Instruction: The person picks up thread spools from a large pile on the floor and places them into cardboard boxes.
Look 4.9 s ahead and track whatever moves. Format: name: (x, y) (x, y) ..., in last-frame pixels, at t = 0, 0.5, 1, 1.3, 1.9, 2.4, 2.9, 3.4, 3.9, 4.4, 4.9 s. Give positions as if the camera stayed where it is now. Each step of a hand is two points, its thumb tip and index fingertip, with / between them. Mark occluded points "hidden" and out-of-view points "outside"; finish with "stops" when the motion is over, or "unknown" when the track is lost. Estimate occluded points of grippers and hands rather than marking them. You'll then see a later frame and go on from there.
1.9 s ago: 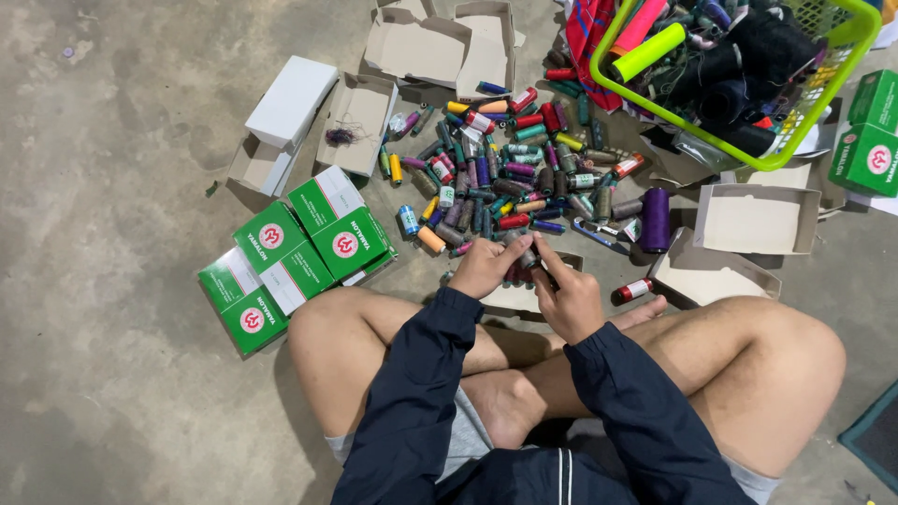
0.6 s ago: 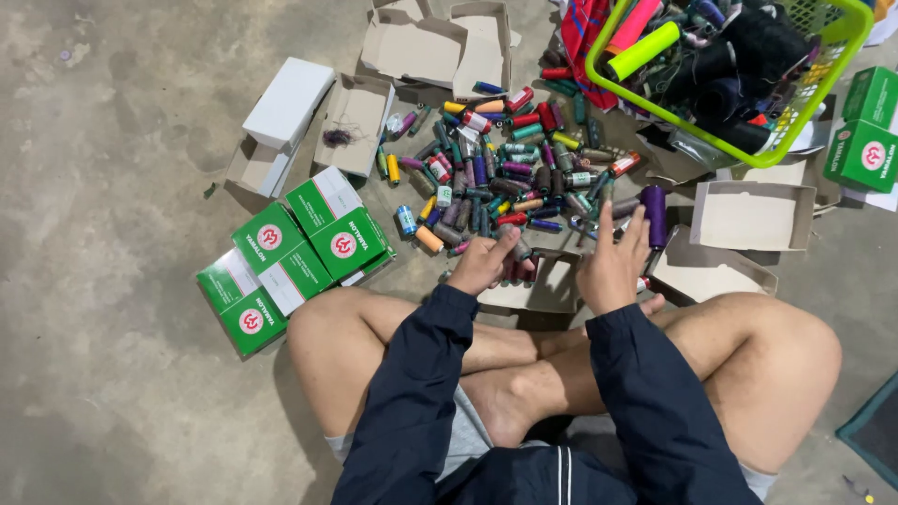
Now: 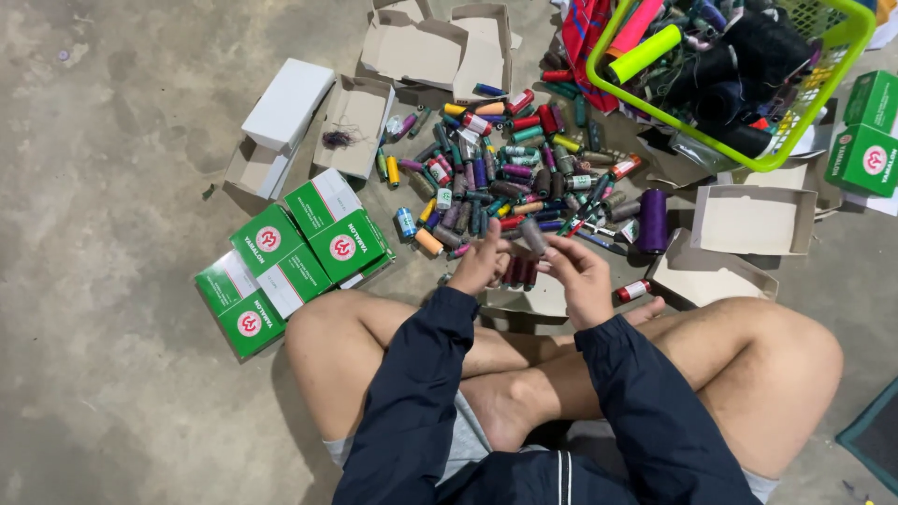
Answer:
gray thread spool: (535, 236) (538, 224) (541, 270) (534, 271) stops
left hand: (495, 217)/(513, 268) (488, 230)/(494, 223) (397, 198)/(407, 173) (405, 207)/(414, 185) (473, 231)/(490, 214) (491, 237)/(506, 224) (501, 293)/(516, 266) (531, 387)/(549, 359) (418, 216)/(409, 186) (359, 151)/(361, 144) (339, 162)/(339, 141)
right hand: (547, 249)/(546, 234) (554, 242)/(557, 226) (556, 289)/(565, 270) (543, 283)/(555, 267) (564, 274)/(565, 259) (561, 261)/(563, 254) (555, 288)/(554, 241) (521, 354)/(518, 355) (490, 230)/(502, 224) (349, 91)/(344, 92) (341, 64)/(328, 62)

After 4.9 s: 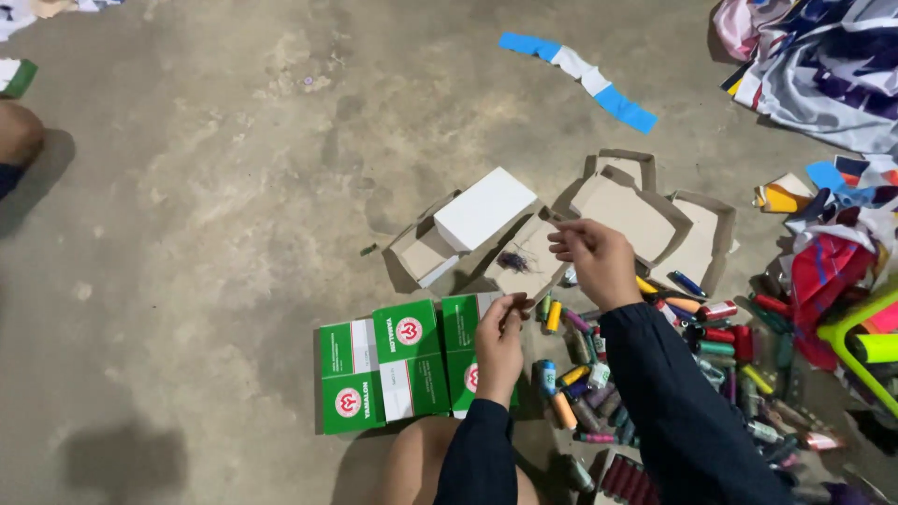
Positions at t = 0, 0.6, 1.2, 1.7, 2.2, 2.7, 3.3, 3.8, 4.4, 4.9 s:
small pale gray spool with label: (579, 474) (579, 474) (579, 474) (567, 466) (626, 481) outside (673, 499) outside stops
left hand: (516, 314)/(526, 295) (564, 339)/(563, 323) (569, 454)/(569, 447) (561, 471)/(555, 450) (627, 481)/(613, 458) outside/(659, 501) (579, 470)/(578, 432) (565, 426)/(562, 412) (589, 438)/(572, 402) (577, 428)/(572, 414)
right hand: (569, 234)/(557, 225) (599, 373)/(613, 345) outside (688, 494)/(688, 475) outside/(698, 494) (674, 502)/(675, 499) (664, 500)/(671, 478) (698, 502)/(705, 484) outside/(693, 479) outside/(693, 481)

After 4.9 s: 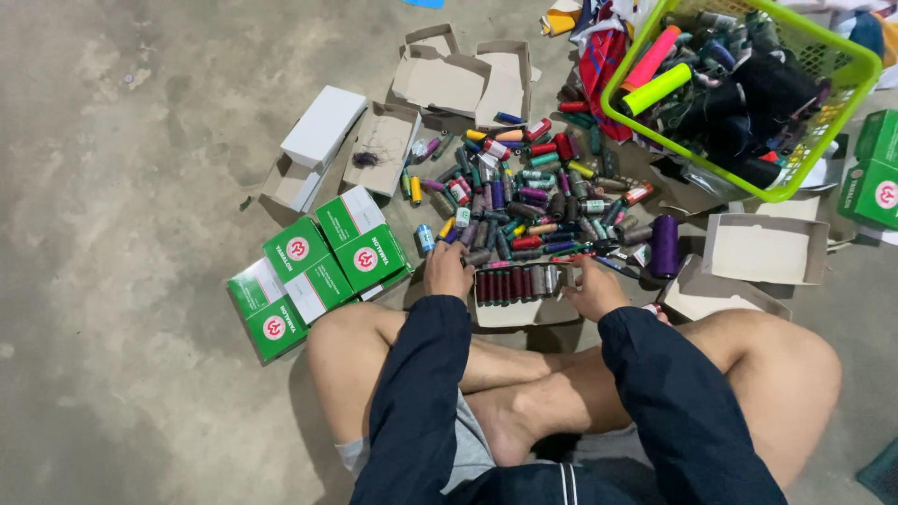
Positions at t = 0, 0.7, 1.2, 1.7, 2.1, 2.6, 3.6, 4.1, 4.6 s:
gray-brown thread spool: (477, 257) (507, 264) (508, 250) (510, 249) (516, 252) (521, 245) (561, 266) (583, 259) (546, 272)
left hand: (471, 265)/(464, 257) (520, 271)/(512, 254) (498, 259)/(488, 241) (502, 258)/(495, 237) (509, 261)/(503, 239) (510, 254)/(504, 242) (541, 264)/(548, 247) (498, 244)/(490, 213) (533, 258)/(538, 258)
right hand: (565, 292)/(574, 267) (529, 277)/(517, 252) (558, 256)/(548, 246) (570, 241)/(581, 198) (526, 270)/(561, 203) (537, 260)/(543, 227) (573, 263)/(551, 248) (594, 259)/(565, 242) (557, 271)/(542, 248)

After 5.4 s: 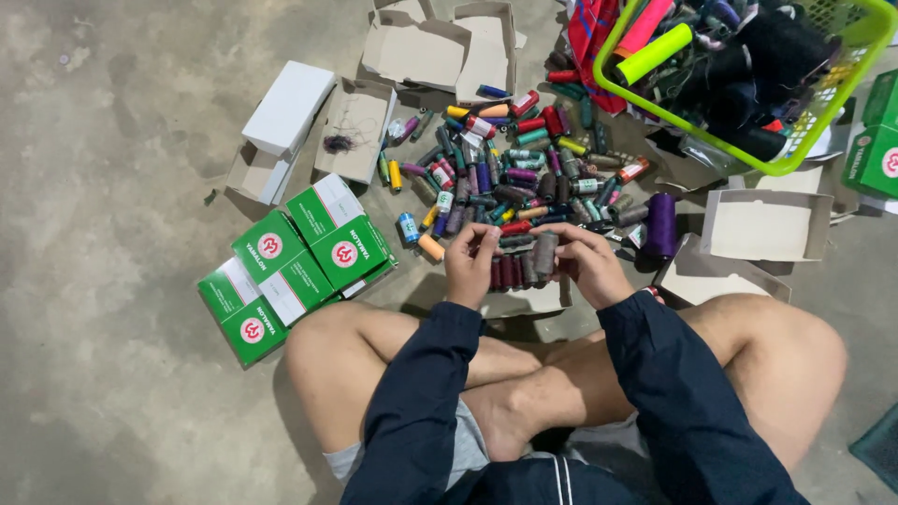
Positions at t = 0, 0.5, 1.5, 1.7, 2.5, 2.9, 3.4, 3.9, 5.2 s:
gray-brown thread spool: (546, 254) (545, 248) (568, 240) (561, 240) (535, 241) (534, 243) (539, 232) (535, 231) (516, 235)
left hand: (495, 231)/(499, 235) (471, 222)/(477, 224) (491, 234)/(496, 240) (486, 230)/(484, 215) (524, 257)/(529, 248) (518, 255)/(524, 244) (519, 264)/(519, 220) (524, 247)/(522, 240) (508, 248)/(514, 247)
right hand: (556, 251)/(535, 229) (553, 245)/(535, 223) (577, 238)/(551, 217) (571, 239)/(546, 220) (546, 240)/(543, 231) (545, 245)/(540, 251) (550, 235)/(542, 246) (547, 231)/(537, 248) (605, 244)/(607, 245)

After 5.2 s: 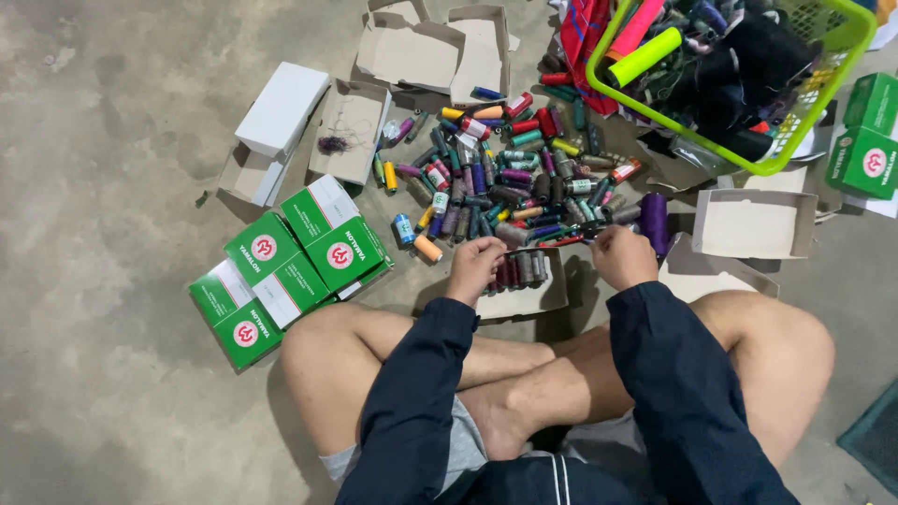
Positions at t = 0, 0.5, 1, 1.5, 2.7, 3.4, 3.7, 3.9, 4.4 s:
gray-brown thread spool: (511, 236) (511, 234) (496, 227) (494, 225) (507, 232) stops
white-handled thread snips: hidden (600, 234) (587, 233) (557, 217) (552, 232) (551, 236) (536, 245) stops
left hand: (503, 249)/(509, 248) (501, 249)/(509, 248) (486, 246)/(495, 243) (491, 243)/(493, 238) (504, 253)/(510, 251) (501, 248)/(507, 244) (489, 245)/(500, 240) (495, 249)/(504, 245) (500, 253)/(508, 247)
right hand: (597, 245)/(600, 246) (596, 254)/(603, 245) (597, 243)/(600, 242) (556, 235)/(559, 228) (542, 236)/(565, 227) (544, 234)/(555, 229) (543, 259)/(538, 248) (541, 268)/(529, 256) (529, 271)/(526, 243)

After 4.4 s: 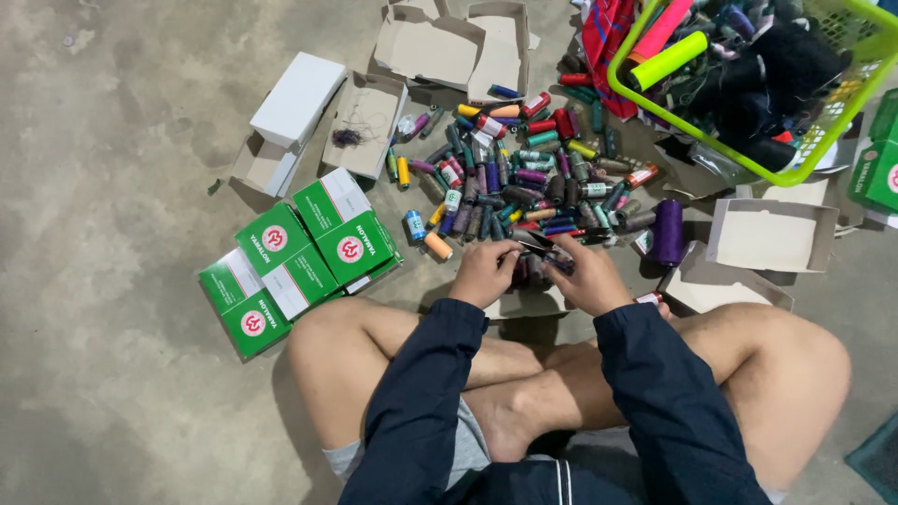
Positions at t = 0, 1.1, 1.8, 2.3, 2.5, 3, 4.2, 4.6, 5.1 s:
gray-brown thread spool: (523, 238) (525, 240) (518, 229) (512, 217) (516, 222) (516, 221) (515, 220) (524, 227) (524, 230)
white-handled thread snips: (547, 251) (547, 252) (610, 237) (594, 240) hidden hidden (619, 264) stops
black thread snips: hidden hidden hidden hidden hidden (587, 219) (550, 228) (540, 240) (534, 240)
left hand: (514, 254)/(522, 248) (514, 252)/(523, 247) (509, 248)/(520, 242) stops
right hand: (543, 272)/(542, 244) (542, 267)/(550, 244) (605, 241)/(615, 224) (594, 245)/(595, 227) (577, 245)/(577, 233) (579, 247)/(582, 227) (541, 241)/(537, 222) (534, 249)/(551, 256) (535, 252)/(549, 263)

